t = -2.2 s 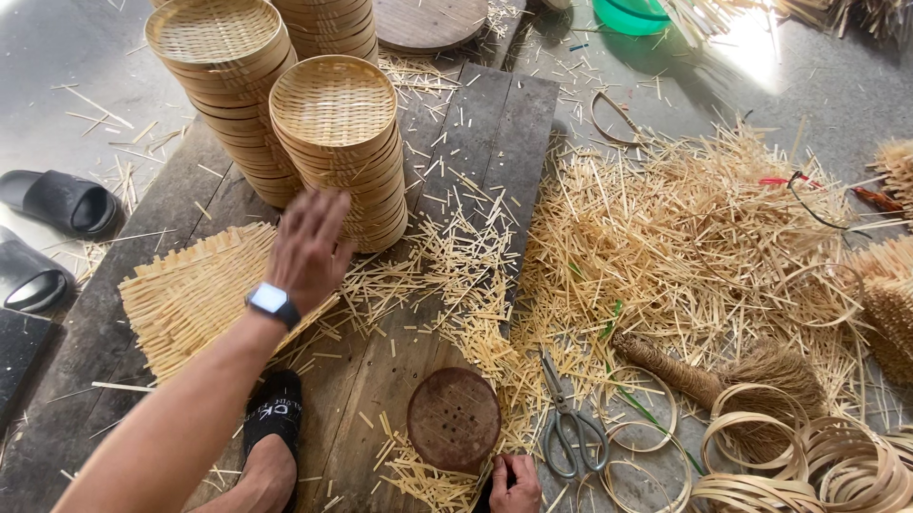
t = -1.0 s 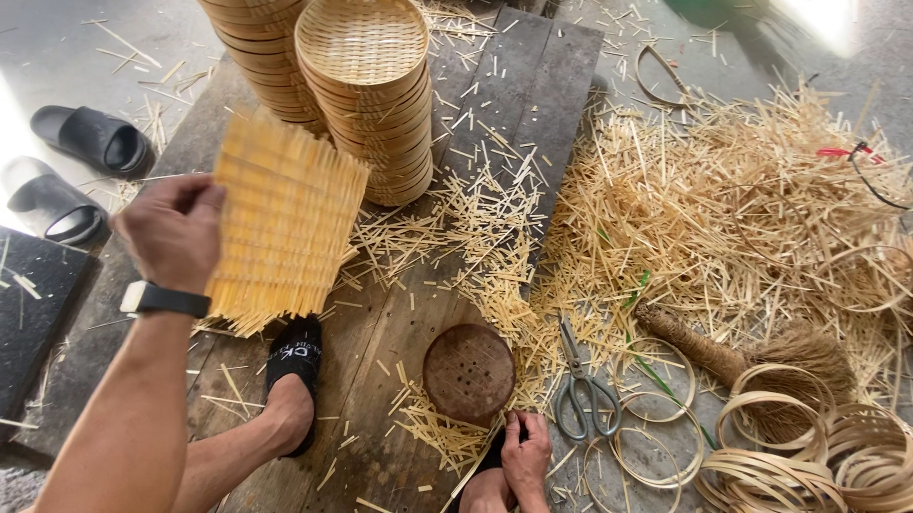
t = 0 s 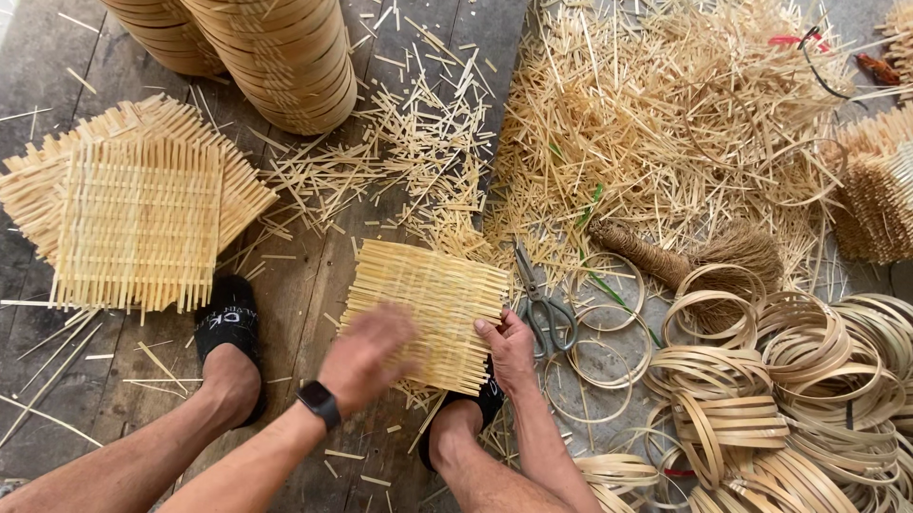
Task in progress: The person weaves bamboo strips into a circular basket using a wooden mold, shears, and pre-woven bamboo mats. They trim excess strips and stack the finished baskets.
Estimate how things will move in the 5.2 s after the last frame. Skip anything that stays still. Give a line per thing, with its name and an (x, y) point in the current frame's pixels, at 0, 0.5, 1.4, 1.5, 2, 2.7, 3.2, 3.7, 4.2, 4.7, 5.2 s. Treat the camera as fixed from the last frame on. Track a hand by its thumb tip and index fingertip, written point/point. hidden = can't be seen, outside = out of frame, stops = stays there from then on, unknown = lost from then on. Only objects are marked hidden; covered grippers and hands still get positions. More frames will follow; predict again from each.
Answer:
woven bamboo mat (shaped into a round basket): (425, 313) (435, 309) (433, 287) stops
thin bamboo hoop: (588, 380) (588, 380) (588, 380) (588, 380) (624, 336) (515, 287) (479, 406) (460, 285) (464, 300) (456, 322) (456, 284)
left hand: (410, 359)/(410, 328) (379, 302)/(369, 292) (328, 266)/(291, 249) (331, 260)/(297, 241) (508, 296)/(514, 275) (497, 310)/(457, 314) (435, 253)/(426, 342) (349, 224)/(413, 248) (416, 238)/(409, 271) (420, 267)/(398, 294) (362, 219)/(382, 255)
right hand: (476, 320)/(480, 307) (487, 312)/(493, 302) (642, 377)/(661, 376) (656, 382)/(652, 383) (728, 345)/(732, 346) (551, 350)/(550, 330) (460, 350)/(441, 337) (538, 272)/(521, 252) (555, 282)/(532, 321) (519, 303)/(527, 354) (559, 268)/(535, 305)

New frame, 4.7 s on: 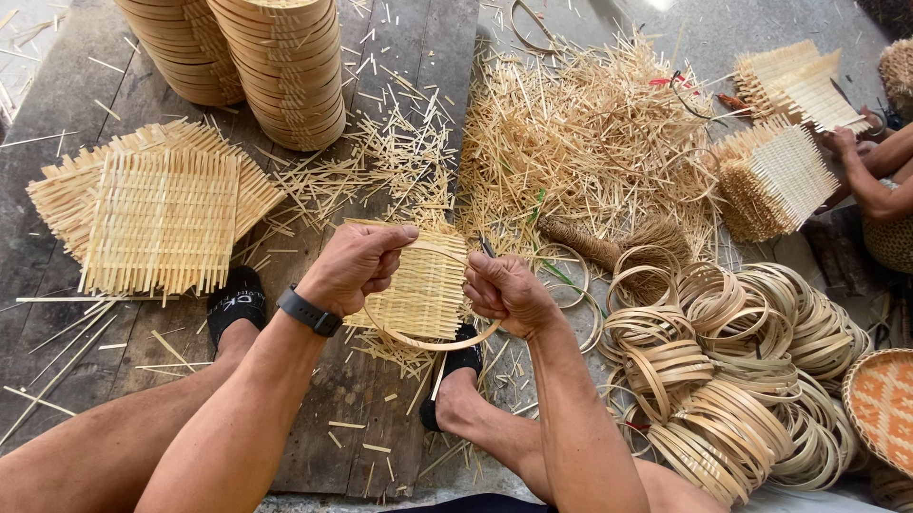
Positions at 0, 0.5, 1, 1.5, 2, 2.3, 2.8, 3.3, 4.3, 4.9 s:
woven bamboo mat (shaped into a round basket): (411, 282) (411, 282) (411, 282) (411, 282) (411, 282) (411, 282) (411, 282) (411, 282) (402, 290) (402, 307)
thin bamboo hoop: (431, 295) (428, 268) (408, 270) (405, 289) (401, 293) (400, 294) (400, 295) (400, 294) (402, 302) (400, 315)
left hand: (410, 230)/(395, 250) (364, 205)/(380, 229) (351, 200)/(347, 223) (367, 269)/(364, 266) (362, 282)/(355, 273) (358, 286)/(352, 275) (362, 281)/(355, 274) (364, 267)/(356, 263) (408, 254)/(402, 261) (407, 256)/(390, 278)
right hand: (479, 255)/(488, 292) (503, 232)/(490, 259) (487, 246)/(476, 284) (449, 291)/(453, 285) (445, 296)/(450, 293) (444, 290)/(448, 289) (442, 293)/(445, 293) (422, 287)/(436, 270) (413, 256)/(411, 258) (418, 259)/(419, 293)

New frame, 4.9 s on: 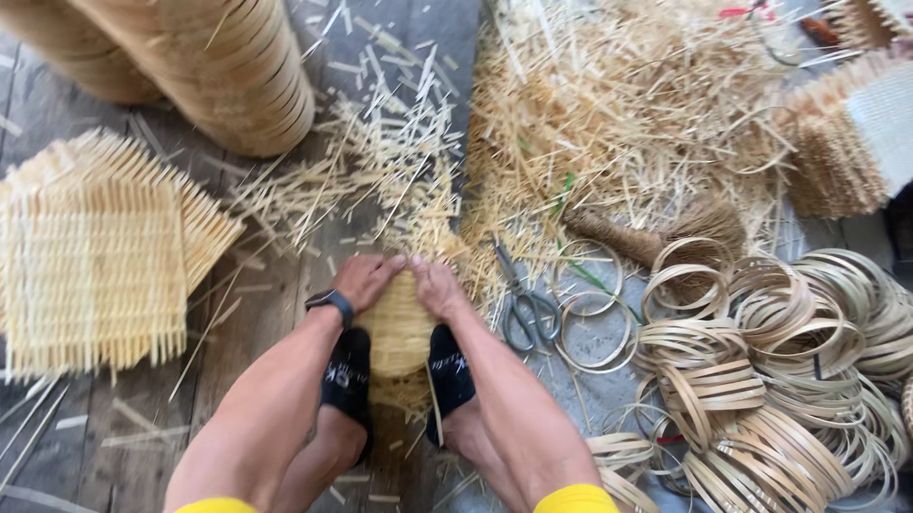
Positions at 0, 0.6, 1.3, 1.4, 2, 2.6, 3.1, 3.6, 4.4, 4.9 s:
woven bamboo mat (shaped into a round basket): (399, 319) (445, 280) (417, 314) (417, 309) (417, 306) (420, 316) (417, 318) (414, 316) (408, 312) (417, 316)
thin bamboo hoop: (399, 321) (443, 283) hidden hidden hidden hidden hidden hidden hidden hidden
round wooden mold with handle: hidden (439, 259) (421, 311) (423, 308) (419, 306) (424, 314) (423, 322) (421, 316) (413, 312) (421, 316)
grey metal shears: (522, 302) (522, 302) (526, 295) (524, 297) (520, 335) (483, 328) (490, 322) (494, 319) (488, 312) (484, 308)
left hand: (402, 257)/(385, 278) (425, 303)/(415, 290) (453, 340)/(407, 282) (448, 335)/(421, 278) (437, 333)/(409, 278) (436, 343)/(416, 281) (409, 351)/(436, 293) (437, 352)/(406, 279) (435, 350)/(403, 285) (429, 352)/(405, 288)
right hand: (416, 257)/(419, 293) (587, 292)/(612, 299) (524, 330)/(544, 308) (522, 338)/(542, 314) (492, 342)/(490, 352) (487, 345)/(508, 337) (505, 327)/(513, 328) (509, 323)/(518, 322) (505, 320)/(514, 316) (497, 321)/(511, 312)

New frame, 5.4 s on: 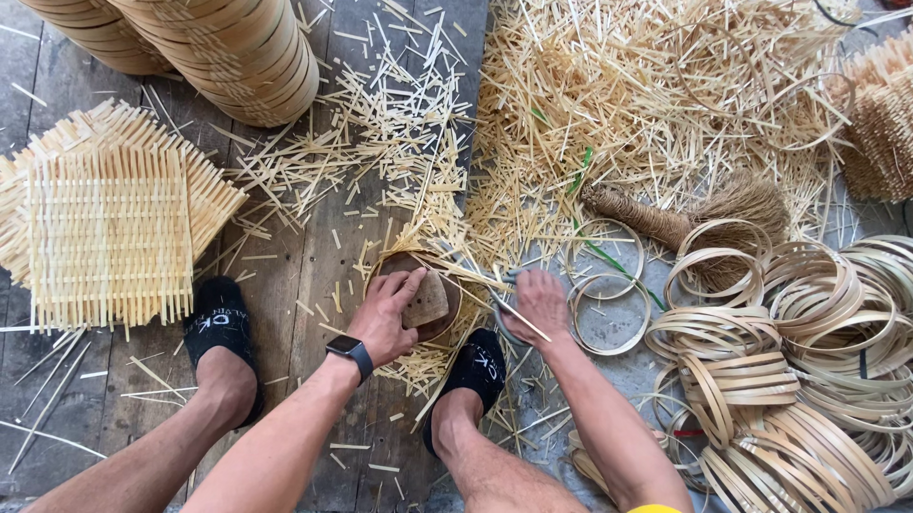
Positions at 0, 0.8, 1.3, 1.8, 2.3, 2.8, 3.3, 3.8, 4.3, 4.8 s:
woven bamboo mat (shaped into a round basket): (415, 295) (410, 295) (405, 298) (401, 304) (409, 309) (416, 332) (416, 330) (418, 330) (407, 308) (409, 290)
thin bamboo hoop: hidden hidden hidden hidden (409, 309) (416, 332) (416, 330) (418, 330) (407, 308) (411, 290)
round wooden mold with handle: (419, 296) (412, 296) (409, 299) (405, 309) (409, 312) (418, 337) (415, 333) (420, 331) (408, 308) (421, 300)
grey metal shears: (488, 289) (476, 289) (477, 287) (473, 290) (539, 291) stops
left hand: (405, 332)/(420, 267) (434, 327)/(391, 267) (422, 333)/(401, 269) (411, 348)/(419, 278) (403, 260)/(387, 258) (422, 283)/(419, 281) (418, 271)/(421, 271) (388, 312)/(378, 302) (386, 330)/(394, 327) (393, 313)/(390, 290)
right hand: (507, 301)/(524, 289) (483, 306)/(506, 291) (488, 303)/(512, 290) (506, 300)/(508, 291) (527, 314)/(558, 292) (452, 314)/(455, 301) (456, 308)/(468, 294) (460, 322)/(460, 322) (448, 325)/(447, 329) (455, 310)/(454, 297)

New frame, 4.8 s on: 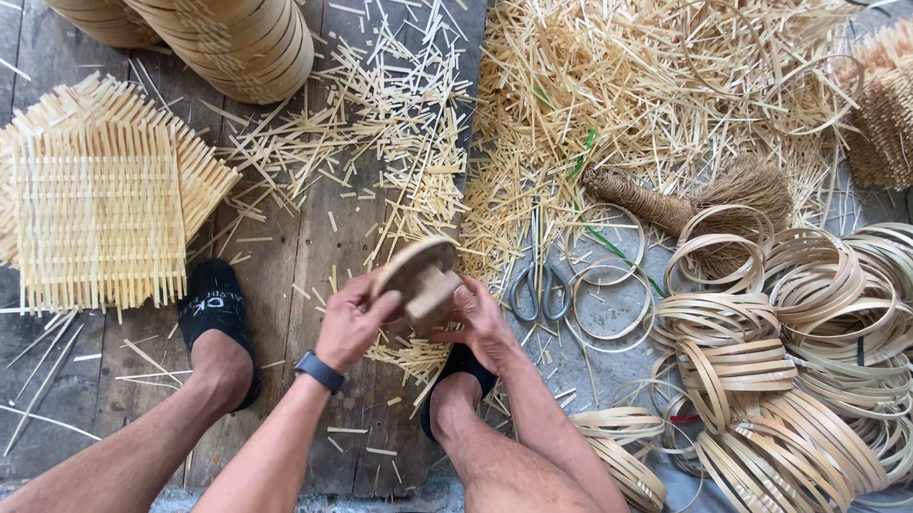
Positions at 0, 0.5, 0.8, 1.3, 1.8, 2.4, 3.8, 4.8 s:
woven bamboo mat (shaped into a round basket): (409, 274) (424, 266) (379, 278) (368, 259) outside outside outside hidden
square woven bamboo mat: (100, 217) (100, 217) (100, 217) (100, 217) (100, 217) (100, 217) (9, 181) (393, 268)
thin bamboo hoop: (411, 274) (424, 269) (379, 278) (368, 259) outside outside outside hidden
round wooden mold with handle: (421, 284) (433, 286) (465, 302) (460, 330) (467, 334) (471, 330) (409, 272) hidden
left hand: (391, 297)/(389, 273) (412, 254)/(412, 250) (354, 227)/(345, 265) (407, 298)/(408, 268) (232, 34)/(272, 13) outside (97, 248)/(82, 195) (343, 277)/(312, 253)
right hand: (455, 293)/(454, 281) (430, 289)/(440, 277) (491, 311)/(472, 293) (484, 344)/(484, 315) (489, 345)/(486, 317) (494, 339)/(488, 313) (465, 291)/(456, 294) (446, 291)/(450, 274)

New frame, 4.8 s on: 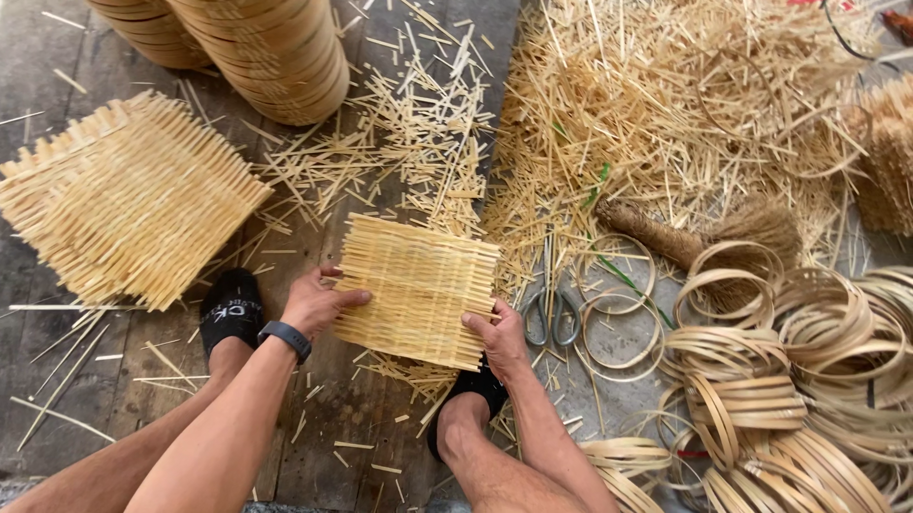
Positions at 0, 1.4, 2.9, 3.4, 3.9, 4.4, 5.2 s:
thin bamboo hoop: (622, 332) (606, 317) (463, 312) (449, 318) (433, 288) (430, 290) (435, 284)
left hand: (366, 298)/(338, 274) (530, 341)/(501, 275) (358, 253)/(396, 268) (394, 246)/(384, 281) (378, 275)/(375, 263) (380, 280)/(375, 272) (380, 281)/(375, 273)
right hand: (464, 318)/(468, 301) (706, 354)/(692, 340) (558, 289)/(519, 309) (519, 280)/(500, 310) (477, 293)/(485, 285) (477, 296)/(483, 288) (478, 286)/(483, 278)

